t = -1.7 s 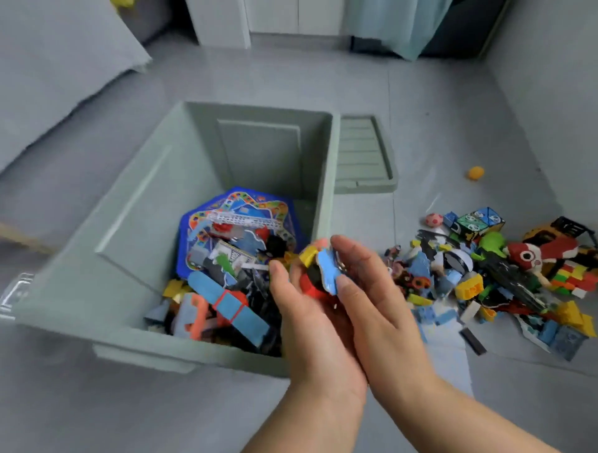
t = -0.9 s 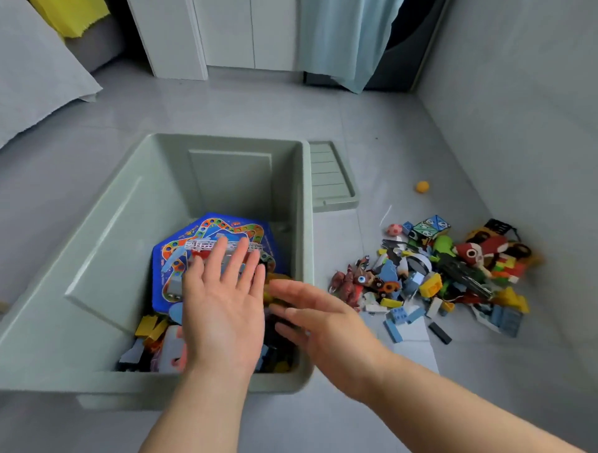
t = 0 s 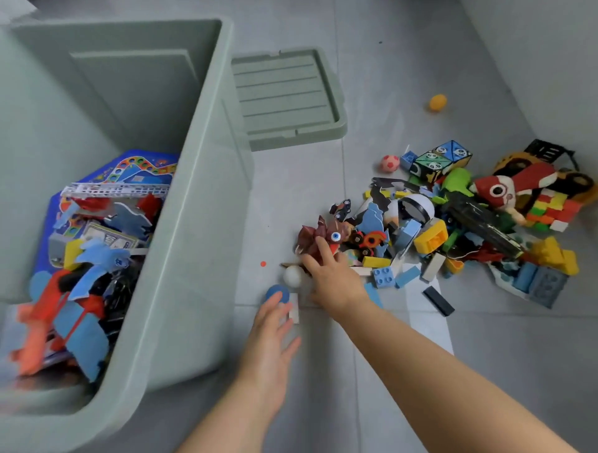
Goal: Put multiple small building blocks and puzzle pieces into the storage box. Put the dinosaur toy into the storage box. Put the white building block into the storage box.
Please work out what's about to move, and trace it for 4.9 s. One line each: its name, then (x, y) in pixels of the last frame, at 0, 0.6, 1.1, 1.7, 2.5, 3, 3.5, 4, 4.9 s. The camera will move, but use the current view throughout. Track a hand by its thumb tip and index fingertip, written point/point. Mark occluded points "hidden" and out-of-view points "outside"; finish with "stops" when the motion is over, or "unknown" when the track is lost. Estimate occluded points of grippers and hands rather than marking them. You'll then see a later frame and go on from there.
reddish-brown dinosaur toy: (318, 239) (376, 300) outside hidden hidden hidden hidden hidden hidden
white building block: (293, 307) (293, 307) (293, 307) (293, 307) (293, 307) (293, 307) (297, 309) (316, 328) (42, 255)
blue ball: (277, 295) (277, 295) (277, 295) (277, 295) (297, 322) (299, 341) (302, 361) (310, 330) hidden
left hand: (282, 301)/(287, 287) (356, 258)/(374, 259) outside (301, 435)/(306, 391) (299, 315)/(307, 296) (319, 395)/(315, 332) (304, 353)/(307, 334) (326, 319)/(325, 316) outside/(10, 251)
right hand: (316, 284)/(302, 253) (365, 316)/(365, 281) (6, 276)/(24, 160) outside outside unknown

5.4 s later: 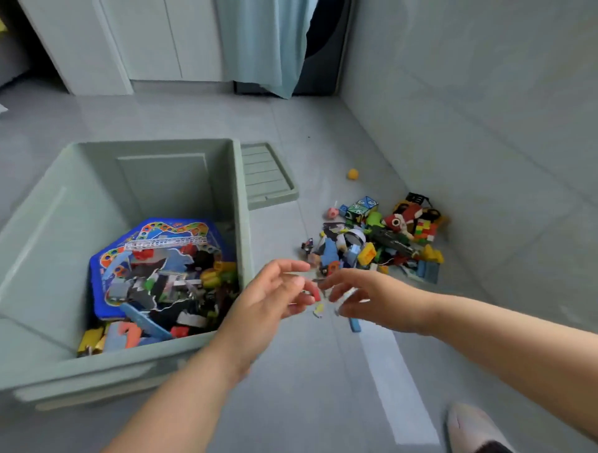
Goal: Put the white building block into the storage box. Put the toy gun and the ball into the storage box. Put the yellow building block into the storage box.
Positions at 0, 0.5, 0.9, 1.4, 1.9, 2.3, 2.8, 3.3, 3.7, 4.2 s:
green and black toy gun: (388, 238) (388, 238) (388, 238) (346, 239) (289, 217) (228, 192) (151, 305) (145, 293) stops
white and orange ball: (354, 237) (354, 237) (354, 237) (354, 237) (352, 243) (363, 192) (178, 233) (242, 210) hidden hidden
left hand: (304, 280)/(312, 272) (379, 268)/(370, 258) (405, 244)/(386, 243) (385, 216)/(360, 221) (351, 196)/(314, 200) (287, 178)/(258, 178) (144, 270)/(116, 292) (346, 204)/(336, 184) (367, 282)/(346, 264) (351, 286)/(365, 283)
right hand: (337, 310)/(318, 290) (416, 257)/(421, 241) (417, 246)/(414, 240) (403, 242)/(400, 234) (355, 258)/(353, 243) (363, 215)/(364, 196) (200, 262)/(181, 229) (374, 271)/(355, 246) (399, 300)/(386, 267) (370, 274)/(372, 269)

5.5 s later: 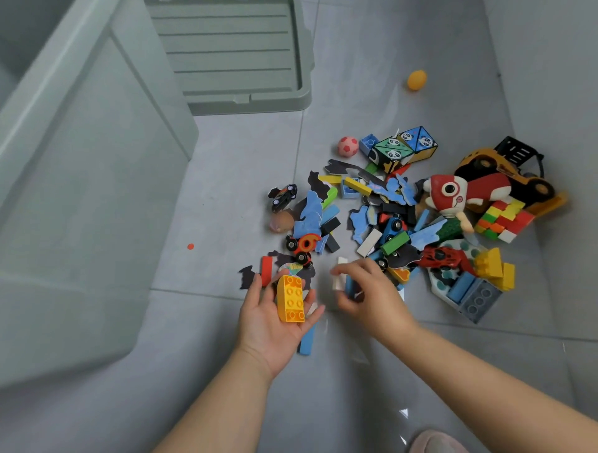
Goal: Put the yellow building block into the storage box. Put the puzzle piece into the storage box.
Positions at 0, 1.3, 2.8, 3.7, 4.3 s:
large yellow building block: (291, 298) (250, 288) outside outside outside
light blue bar block: (306, 342) (264, 321) outside hidden hidden
small black puzzle piece: (247, 276) hidden hidden hidden (260, 266)
left hand: (264, 271)/(295, 265) (228, 275)/(247, 263) outside (178, 262)/(209, 258) (219, 299)/(245, 287)
right hand: (335, 291)/(326, 271) (299, 323)/(282, 309) outside (253, 323)/(236, 283) (265, 282)/(249, 266)

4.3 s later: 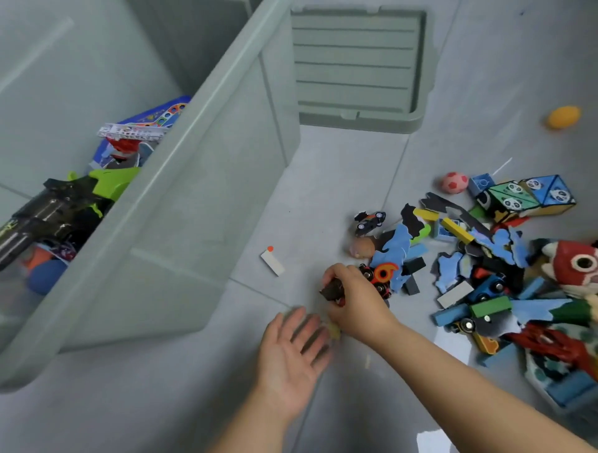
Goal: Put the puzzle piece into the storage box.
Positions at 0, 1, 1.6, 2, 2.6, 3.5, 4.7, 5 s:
small black puzzle piece: (332, 290) (291, 332) (281, 330) hidden hidden hidden hidden hidden
large black puzzle piece: (362, 303) (362, 303) (381, 314) (281, 325) (265, 310) (275, 295) hidden hidden
left hand: (287, 310)/(312, 305) (283, 308)/(307, 305) (275, 304)/(290, 299) (267, 303)/(291, 289) (224, 289)/(284, 280) (236, 250)/(296, 240) (384, 236)/(398, 229) (366, 279)/(369, 274)
right hand: (332, 306)/(321, 286) (388, 328)/(394, 311) (380, 325)/(394, 290) (319, 324)/(325, 316) (271, 328)/(281, 313) (243, 302)/(239, 267) (428, 317)/(443, 281) (399, 284)/(407, 254)

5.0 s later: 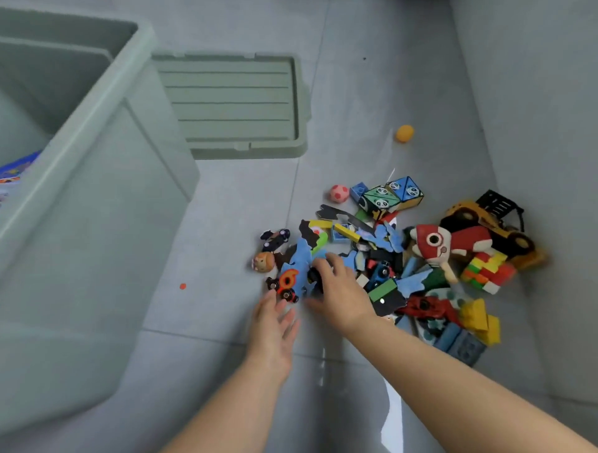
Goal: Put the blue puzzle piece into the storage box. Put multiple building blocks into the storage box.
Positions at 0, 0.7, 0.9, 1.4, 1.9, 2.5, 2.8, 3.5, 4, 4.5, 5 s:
blue puzzle piece: (299, 262) (299, 262) (299, 262) (310, 252) (289, 253) (183, 211) outside outside hidden hidden hidden
orange toy car: (285, 283) (292, 279) (294, 277) (299, 274) (290, 284) (206, 246) outside hidden hidden hidden hidden
pair of black bar blocks: (316, 278) (284, 296) (262, 306) (263, 309) hidden hidden hidden hidden hidden hidden hidden
yellow bar block: hidden hidden hidden hidden hidden hidden hidden (247, 305) (313, 278) (274, 323) (270, 317)
light blue bar block: hidden (316, 259) (316, 259) (316, 259) (316, 259) (316, 259) (316, 259) (316, 259) (316, 259) (316, 259) (289, 296)
left hand: (277, 293)/(280, 287) (275, 266)/(300, 260) (261, 275)/(277, 266) (263, 269)/(276, 276) (246, 236)/(288, 228) (164, 188)/(225, 196) outside outside (274, 291)/(296, 292) (259, 297)/(281, 290) (242, 292)/(272, 285)
right hand: (309, 290)/(311, 261) (284, 298)/(277, 276) (290, 273)/(301, 237) (291, 277)/(299, 256) (263, 297)/(307, 224) (191, 291)/(218, 205) outside (141, 358)/(116, 309) (324, 296)/(326, 270) (295, 292)/(297, 276) (281, 305)/(290, 294)

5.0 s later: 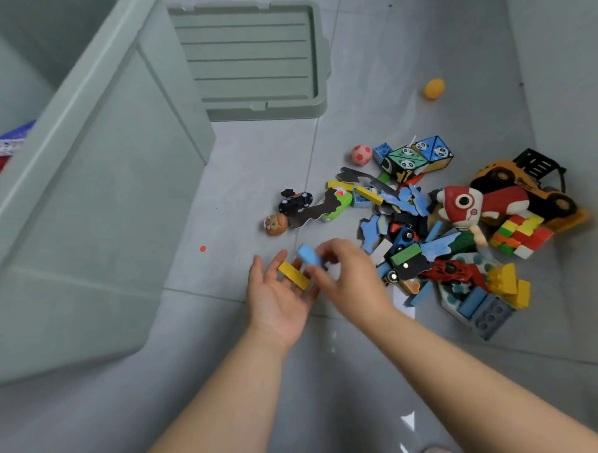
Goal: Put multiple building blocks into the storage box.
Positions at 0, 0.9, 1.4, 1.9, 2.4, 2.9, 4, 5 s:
yellow bar block: (293, 275) (334, 279) (312, 268) (317, 263) (322, 271) (328, 278) hidden hidden
light blue bar block: (311, 257) (319, 285) (301, 284) (307, 268) (308, 275) hidden hidden hidden
dark puzzle piece with white spot: (412, 266) (354, 280) (321, 288) (332, 278) hidden hidden hidden hidden
green bar block: (406, 254) (406, 254) (354, 264) (307, 289) (309, 296) (318, 314) hidden hidden
white bar block: (380, 251) (380, 251) (352, 267) (324, 284) (326, 291) (335, 297) hidden hidden
light blue bar block: hidden hidden hidden hidden (335, 272) (315, 297) outside hidden
blue toy car: (404, 238) (404, 238) (404, 238) (404, 238) (404, 238) (408, 246) outside hidden
left hand: (264, 252)/(293, 246) (302, 254)/(331, 247) (285, 257)/(314, 244) (292, 253)/(319, 244) (291, 253)/(321, 245) (305, 260)/(331, 256) outside (346, 279)/(367, 283)
right hand: (304, 264)/(312, 254) (367, 280)/(354, 268) (356, 266)/(348, 249) (345, 256)/(351, 232) (330, 280)/(339, 264) (395, 269)/(403, 245) unknown

